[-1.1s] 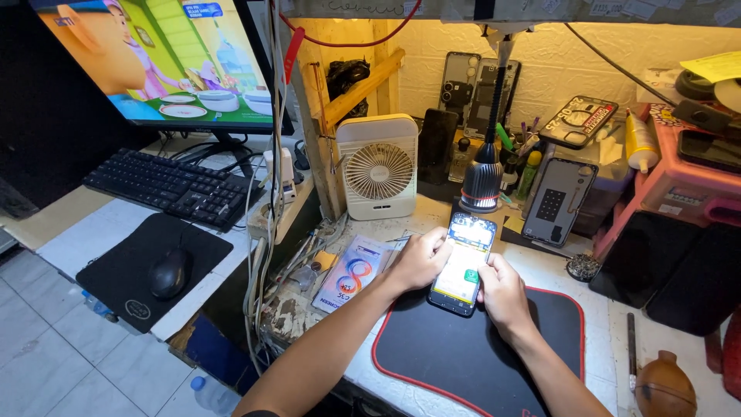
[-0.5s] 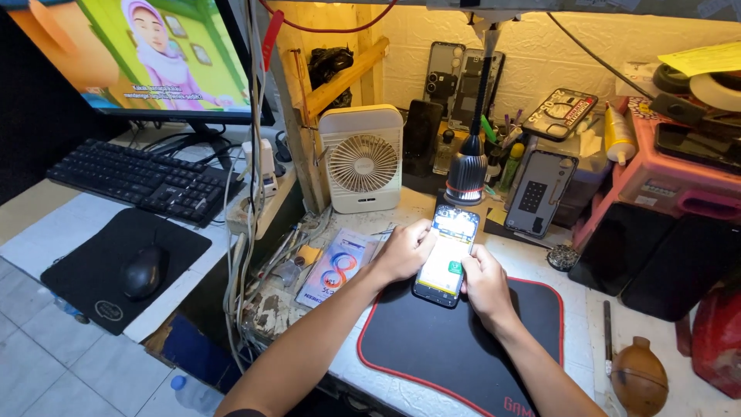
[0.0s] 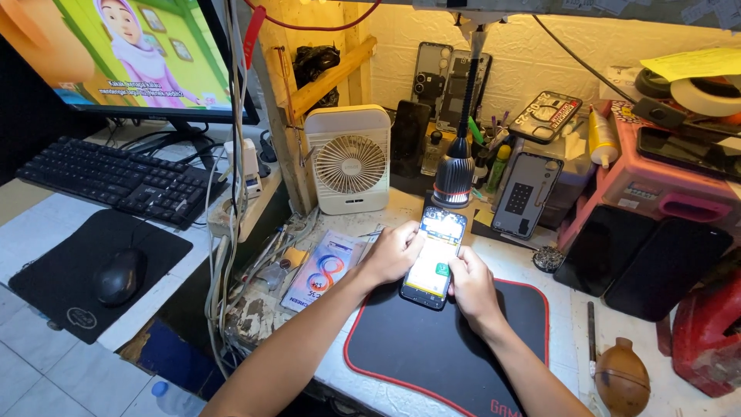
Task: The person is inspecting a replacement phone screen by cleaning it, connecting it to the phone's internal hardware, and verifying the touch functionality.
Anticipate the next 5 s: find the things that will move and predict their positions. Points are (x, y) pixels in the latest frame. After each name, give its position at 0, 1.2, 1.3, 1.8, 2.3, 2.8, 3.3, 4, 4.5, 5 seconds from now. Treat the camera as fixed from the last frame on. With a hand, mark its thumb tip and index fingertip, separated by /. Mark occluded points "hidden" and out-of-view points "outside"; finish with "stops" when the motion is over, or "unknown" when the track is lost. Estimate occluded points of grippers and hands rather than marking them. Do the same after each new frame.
left hand: (421, 235)/(421, 243) (421, 235)/(411, 246) (421, 236)/(410, 247) (426, 244)/(430, 240) (430, 246)/(433, 242) (443, 242)/(445, 240) (451, 246)/(451, 235) (453, 249)/(446, 237) (453, 252)/(455, 232) (442, 240)/(439, 242)
right hand: (452, 259)/(440, 261) (452, 260)/(447, 270) (452, 261)/(445, 271) (455, 259)/(444, 254) (459, 265)/(449, 251) (448, 263)/(448, 244) (439, 266)/(437, 261) (434, 273)/(443, 283) (454, 260)/(476, 235) (452, 264)/(460, 246)

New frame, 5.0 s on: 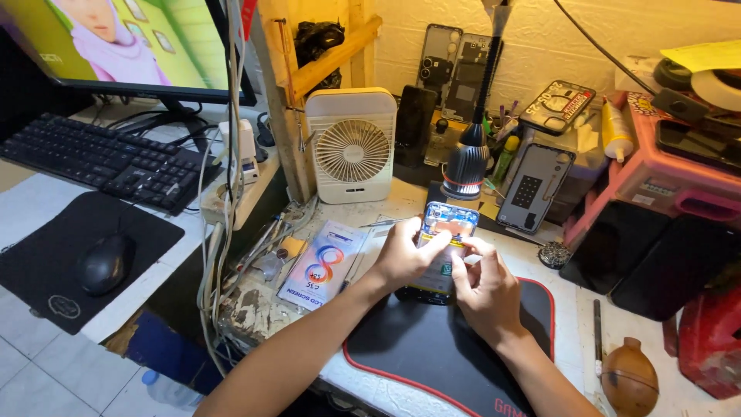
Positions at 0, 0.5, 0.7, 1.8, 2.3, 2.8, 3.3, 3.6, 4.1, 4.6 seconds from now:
opened smartphone with exposed battery and board: (439, 251) (442, 259) (443, 261) (432, 259) (431, 257) (430, 257) (429, 256) (431, 259) (431, 263) (431, 268)
right hand: (457, 259)/(467, 241) (456, 258)/(472, 232) (458, 258)/(469, 227) (457, 263)/(455, 245) (456, 266)/(451, 249) (457, 265)/(452, 244) (457, 265)/(457, 246) (458, 265)/(455, 247) (458, 265)/(455, 248) (457, 265)/(455, 253)

